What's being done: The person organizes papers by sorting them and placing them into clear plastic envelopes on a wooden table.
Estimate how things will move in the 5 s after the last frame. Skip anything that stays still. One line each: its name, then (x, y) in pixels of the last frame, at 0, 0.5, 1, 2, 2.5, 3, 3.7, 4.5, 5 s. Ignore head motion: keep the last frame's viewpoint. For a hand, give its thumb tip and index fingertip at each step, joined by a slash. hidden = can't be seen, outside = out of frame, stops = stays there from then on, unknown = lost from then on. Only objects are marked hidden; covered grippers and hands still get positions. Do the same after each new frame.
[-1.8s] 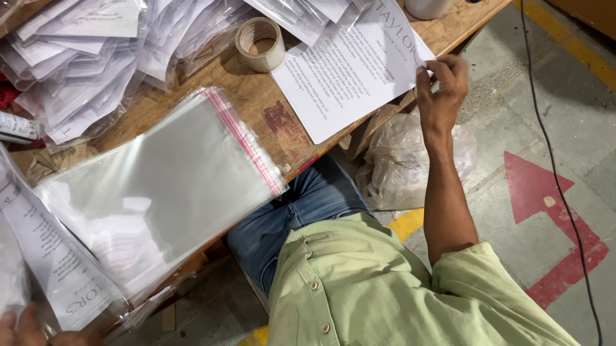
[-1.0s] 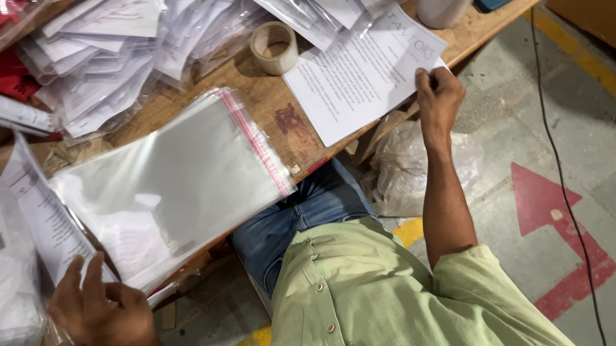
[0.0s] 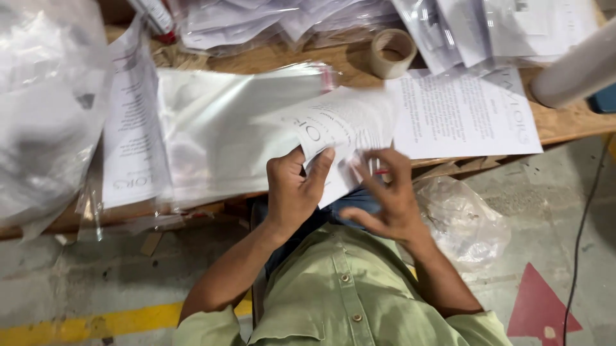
white Taylor's printed care sheet: (345, 130) (432, 65) (440, 100) (367, 125) (326, 126) (324, 137) (322, 137) (375, 183) (375, 183)
stack of Swoon instruction sheets: hidden hidden hidden hidden hidden outside outside (318, 65) (298, 147)
left hand: (333, 153)/(334, 149) (402, 166)/(400, 129) (324, 144)/(307, 137) (311, 124)/(307, 128) (318, 138)/(316, 137) (318, 146)/(315, 145) (317, 150)/(313, 148) (296, 110)/(295, 95) (297, 193)/(288, 184)
right hand: (347, 206)/(355, 166) (477, 117)/(469, 122) (474, 127)/(473, 115) (415, 146)/(411, 144) outside outside outside (356, 147)/(350, 140) (347, 197)/(344, 186)

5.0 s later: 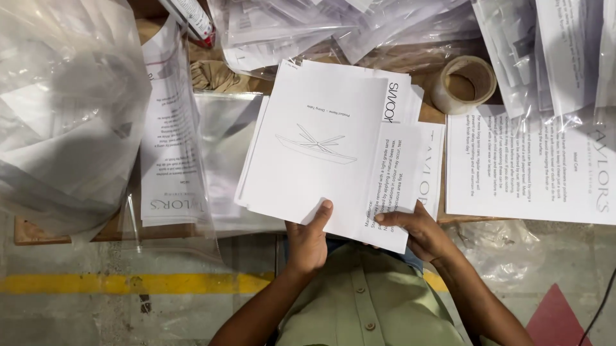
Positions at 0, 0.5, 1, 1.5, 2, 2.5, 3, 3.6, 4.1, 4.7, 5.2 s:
stack of Swoon instruction sheets: (332, 154) (331, 156) (329, 167) (330, 169) (332, 169) (341, 168) (315, 186) (328, 167) (325, 167) (323, 166) (315, 180)
left hand: (327, 207)/(318, 194) (318, 214)/(318, 205) (315, 216)/(306, 201) (314, 223)/(302, 208) (317, 224)/(304, 210) (316, 225)/(309, 216) (310, 218)/(303, 207) (306, 223)/(298, 207) (304, 224)/(291, 204) (301, 227)/(287, 211) (285, 233)/(285, 221)
right hand: (381, 220)/(377, 201) (402, 182)/(398, 165) (396, 170)/(400, 143) (395, 143)/(403, 124) (382, 147)/(430, 111) (391, 166)/(422, 126) (394, 207)/(368, 157) (397, 165)/(389, 149) (388, 175)/(393, 172) (370, 214)/(379, 192) (342, 263)/(336, 250)

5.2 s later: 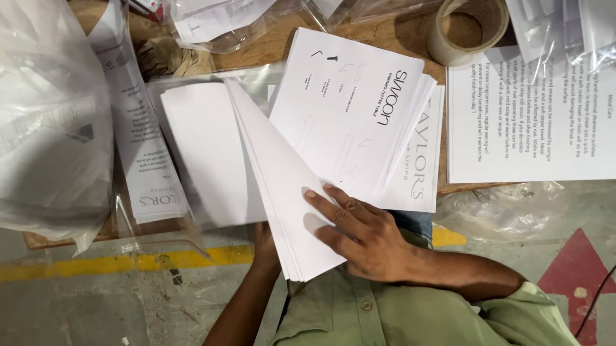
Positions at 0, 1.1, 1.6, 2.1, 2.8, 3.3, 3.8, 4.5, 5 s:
stack of Swoon instruction sheets: (303, 154) (308, 148) (313, 149) (315, 152) (313, 149) (315, 152) (315, 153) (319, 158) (318, 162)
left hand: (283, 210)/(284, 197) (298, 209)/(288, 196) (305, 217)/(304, 206) (297, 230)/(303, 216) (300, 215)/(296, 207) (297, 228)/(298, 217) (304, 223)/(306, 210) (298, 225)/(298, 212) (306, 217)/(303, 204)
right hand: (336, 241)/(325, 230) (377, 152)/(397, 110) (381, 117)/(399, 78) (351, 221)/(319, 185) (390, 128)/(400, 89) (345, 205)/(337, 194) (388, 136)/(393, 101) (356, 185)/(336, 158) (378, 169)/(365, 138)

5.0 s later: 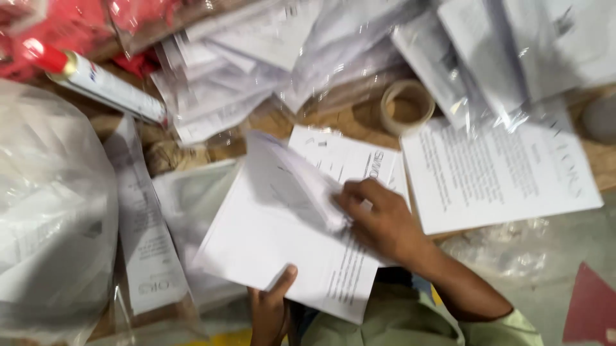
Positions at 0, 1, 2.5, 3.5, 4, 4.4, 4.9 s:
stack of Swoon instruction sheets: (298, 221) (294, 211) (297, 206) (303, 207) (302, 212) (302, 221) (308, 209)
left hand: (295, 275)/(291, 262) (292, 256)/(280, 245) (293, 259)/(286, 247) (297, 264)/(286, 251) (288, 274)/(274, 257) (291, 280)/(278, 252) (298, 268)/(286, 252)
right hand: (348, 223)/(331, 198) (351, 177)/(348, 158) (382, 178)/(384, 156) (358, 151)/(382, 113) (339, 297)/(309, 251) (340, 317)/(305, 283) (400, 173)/(405, 149)

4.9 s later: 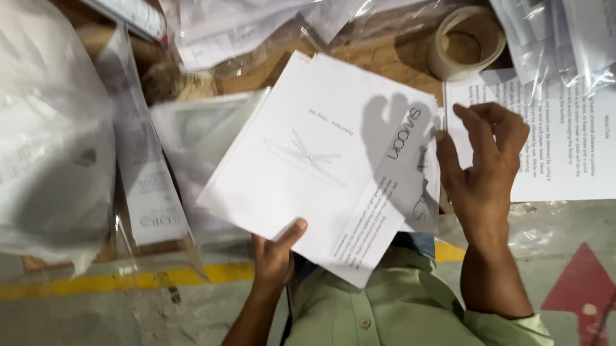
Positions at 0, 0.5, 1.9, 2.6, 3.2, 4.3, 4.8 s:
stack of Swoon instruction sheets: (320, 165) (313, 170) (311, 154) (319, 146) (329, 146) (345, 141) (338, 147)
left hand: (301, 224)/(290, 207) (290, 219)/(288, 193) (297, 205)/(276, 178) (301, 207)/(276, 180) (294, 206)/(276, 187) (295, 203)/(271, 179) (297, 209)/(258, 169)
right hand: (436, 136)/(449, 108) (440, 171)/(458, 138) (391, 184)/(390, 168) (418, 107)/(454, 62) (380, 126)/(396, 97) (410, 120)/(425, 100) (398, 119)/(411, 99)

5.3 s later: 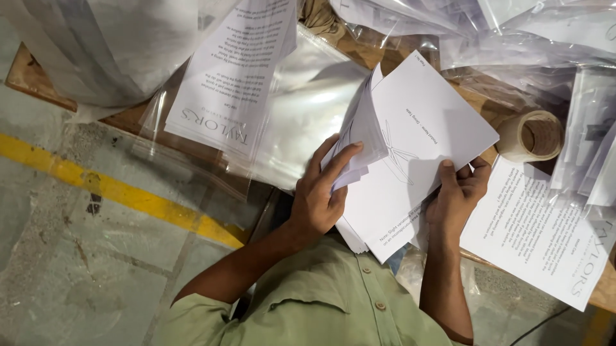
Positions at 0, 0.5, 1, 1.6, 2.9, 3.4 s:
stack of Swoon instruction sheets: (404, 159) (402, 158) (401, 158) (390, 153) (347, 122) hidden
left hand: (339, 182)/(354, 145) (341, 180)/(337, 143) (363, 195)/(350, 146) (349, 187)/(349, 168) (308, 176)/(304, 150) unknown
right hand: (447, 162)/(466, 150) (449, 164)/(468, 151) (448, 159)/(463, 151) (462, 157)/(479, 141) (516, 158)/(553, 140) (579, 200)/outside

